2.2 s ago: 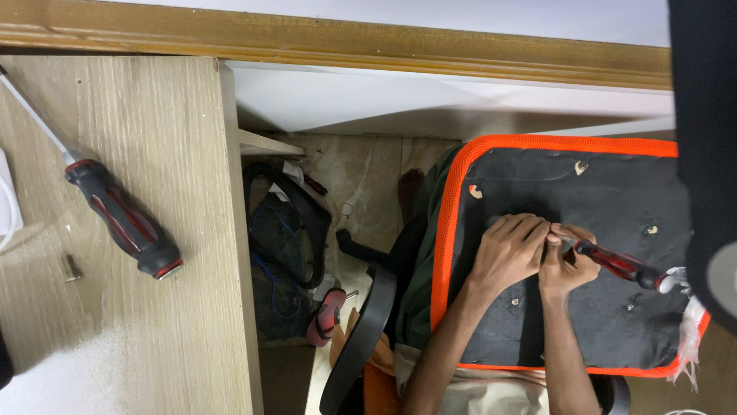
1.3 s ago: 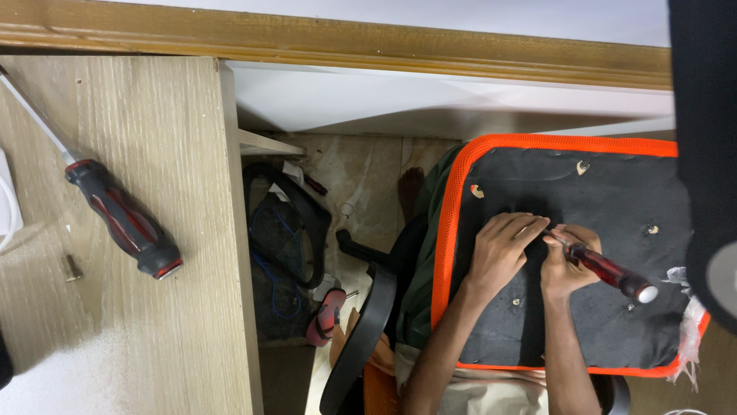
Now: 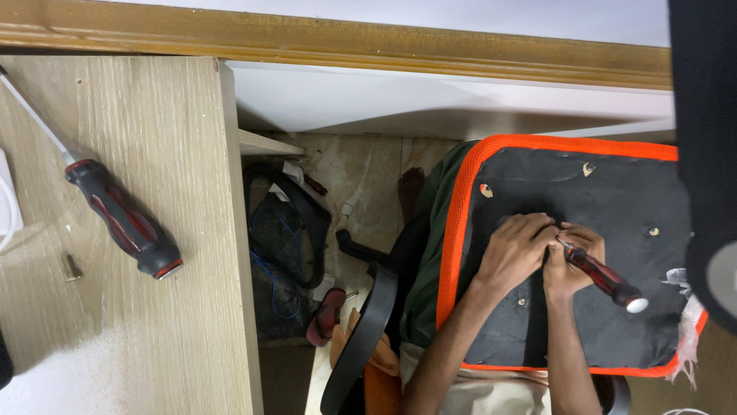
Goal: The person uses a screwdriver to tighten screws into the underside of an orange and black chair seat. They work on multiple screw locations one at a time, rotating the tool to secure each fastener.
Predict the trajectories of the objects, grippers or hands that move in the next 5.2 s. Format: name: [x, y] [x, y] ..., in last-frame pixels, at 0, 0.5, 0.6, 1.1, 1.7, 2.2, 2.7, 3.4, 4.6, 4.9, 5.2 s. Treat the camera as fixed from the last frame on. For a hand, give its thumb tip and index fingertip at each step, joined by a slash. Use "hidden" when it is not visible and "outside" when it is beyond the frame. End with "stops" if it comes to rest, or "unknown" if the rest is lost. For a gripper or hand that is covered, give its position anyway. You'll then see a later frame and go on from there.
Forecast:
red and black screwdriver: [594, 271] [599, 264] [603, 265] [600, 264] [610, 265] [599, 271] [613, 264] [615, 259] [608, 257] [613, 251] [667, 281]
left hand: [545, 237]/[550, 230] [538, 233]/[555, 210] [539, 232]/[555, 207] [541, 233]/[555, 218] [546, 233]/[553, 216] [543, 231]/[552, 226] [549, 241]/[556, 225] [543, 233]/[556, 216] [550, 230]/[552, 224] [550, 235]/[556, 225] [557, 243]/[555, 209]
right hand: [548, 239]/[561, 237] [561, 234]/[573, 228] [559, 232]/[565, 230] [550, 236]/[564, 233] [554, 229]/[565, 233] [548, 239]/[562, 236] [557, 230]/[566, 235] [560, 227]/[564, 229] [562, 226]/[562, 226] [564, 227]/[566, 229] [619, 251]/[621, 252]

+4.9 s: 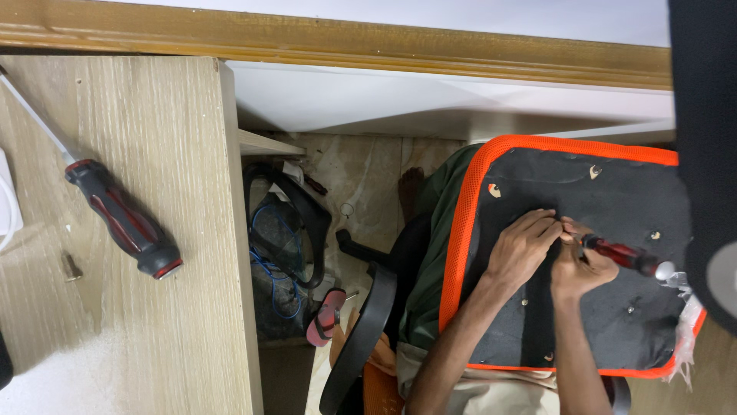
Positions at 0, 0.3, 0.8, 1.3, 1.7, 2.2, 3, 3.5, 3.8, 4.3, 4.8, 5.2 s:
red and black screwdriver: [614, 250] [667, 280] [661, 285] [665, 274] [621, 318] [662, 309] [604, 335] [611, 327] [600, 332] [594, 321] [595, 312] [582, 299]
orange and black chair seat: [580, 255] [579, 253] [584, 248] [591, 241] [605, 247] [605, 246] [596, 244] [600, 246] [599, 246] [594, 244] [586, 241] [578, 238]
left hand: [550, 234]/[557, 225] [557, 242]/[556, 208] [531, 243]/[523, 205] [521, 218]/[525, 194] [528, 243]/[541, 230] [543, 251]/[548, 237] [536, 282]/[550, 271] [541, 291]/[560, 274] [545, 293]/[566, 279] [579, 324]/[600, 305] [567, 313]/[584, 296] [569, 308]/[572, 289]
right hand: [565, 227]/[566, 228] [620, 250]/[622, 251] [619, 267]/[606, 272] [620, 255]/[608, 262] [562, 291]/[564, 292] [606, 285]/[604, 287] [563, 296]/[563, 297] [567, 290]/[564, 292] [561, 295]/[560, 296] [562, 284]/[569, 278] [553, 295]/[563, 285] [550, 288]/[555, 280]

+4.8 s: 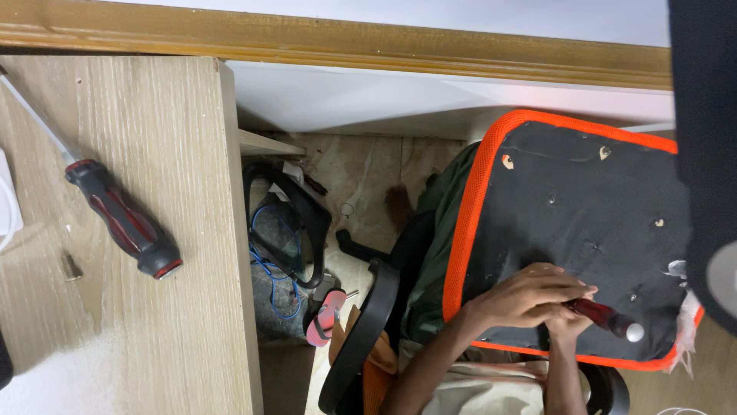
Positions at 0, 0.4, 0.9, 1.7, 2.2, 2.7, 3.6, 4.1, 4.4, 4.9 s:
red and black screwdriver: [594, 311] [582, 298] [588, 292] [582, 282] [596, 285] [599, 276] [585, 265] [592, 265] [586, 265] [584, 265]
left hand: [566, 313]/[583, 296] [568, 307]/[571, 289] [563, 297]/[576, 282] [558, 290]/[568, 274] [573, 293]/[583, 278] [568, 285]/[578, 268] [572, 279]/[577, 260] [571, 280]/[578, 264] [571, 282]/[570, 259] [569, 278]/[576, 262]
right hand: [552, 295]/[562, 284] [549, 288]/[554, 280] [549, 282]/[547, 281] [545, 281]/[547, 280] [548, 278]/[547, 278] [554, 276]/[554, 269] stops

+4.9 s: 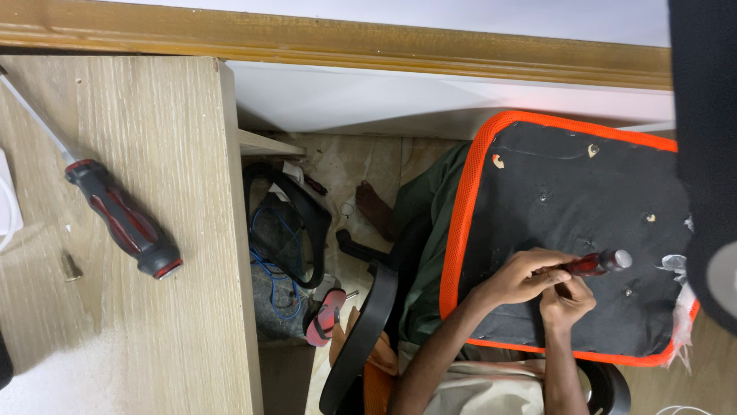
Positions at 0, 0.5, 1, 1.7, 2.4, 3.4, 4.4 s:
red and black screwdriver: [584, 265] [594, 287] [596, 303] [595, 305] [598, 299] [596, 301] [581, 301]
left hand: [569, 279]/[576, 262] [570, 300]/[577, 280] [574, 310]/[577, 293] [570, 310]/[583, 292] [573, 302]/[584, 290] [572, 310]/[583, 294] [568, 311]/[574, 283]
right hand: [551, 272]/[549, 269] [556, 279]/[551, 275] [559, 286]/[560, 280] stops

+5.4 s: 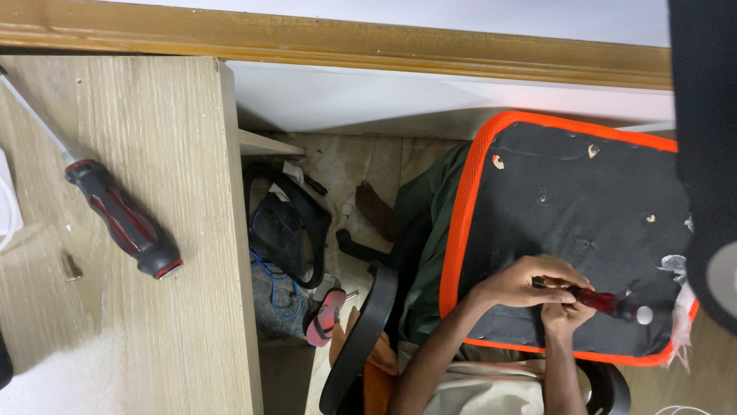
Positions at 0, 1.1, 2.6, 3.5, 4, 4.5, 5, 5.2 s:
red and black screwdriver: [595, 300] [597, 291] [589, 308] [578, 305] [627, 307] [647, 336] [609, 331] [618, 332]
orange and black chair seat: [577, 237] [577, 237] [577, 237] [577, 237] [575, 237] [593, 239] [606, 244] [611, 245]
left hand: [570, 303]/[581, 290] [571, 297]/[578, 285] [565, 314]/[570, 296] [567, 318]/[569, 291] [536, 299]/[550, 274] [545, 284]/[542, 278] [524, 281]/[537, 274] [510, 291]/[512, 290]
right hand: [557, 285]/[560, 280] [551, 288]/[555, 282] [559, 295]/[561, 284] [561, 292]/[557, 280] [566, 287]/[566, 286] [595, 286]/[592, 295] [580, 285]/[586, 290] [567, 287]/[570, 291]

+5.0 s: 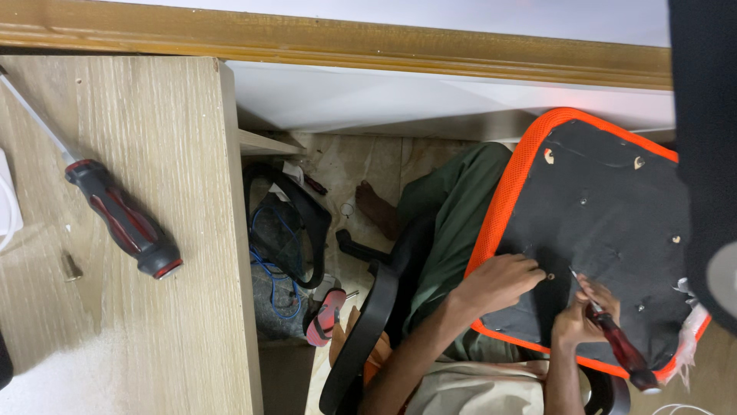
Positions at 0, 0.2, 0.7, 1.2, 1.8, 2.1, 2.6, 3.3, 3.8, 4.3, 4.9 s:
red and black screwdriver: [610, 332] [620, 333] [622, 323] [612, 328] [586, 329] [586, 322] [572, 312] [622, 257] [620, 246] [602, 232] [611, 246]
orange and black chair seat: [608, 244] [613, 246] [619, 250] [614, 250] [612, 249] [610, 247] [612, 253] [629, 256] [625, 256] [621, 254] [619, 254]
left hand: [525, 282]/[538, 275] [511, 292]/[514, 291] [514, 297]/[508, 296] [499, 294]/[516, 285] [504, 292]/[512, 279] [497, 291]/[480, 247] [501, 285]/[483, 226] [529, 207]/[547, 158] [522, 211]/[529, 197] [524, 213]/[526, 197] [527, 220]/[533, 205]
right hand: [582, 285]/[587, 290] [568, 288]/[571, 292] [562, 288]/[563, 289] [546, 307]/[553, 304] [530, 298]/[537, 297] [527, 294]/[535, 294] [517, 287]/[528, 284] [556, 216]/[571, 220] [549, 215]/[553, 210] [536, 207]/[543, 209] [538, 207]/[548, 211]

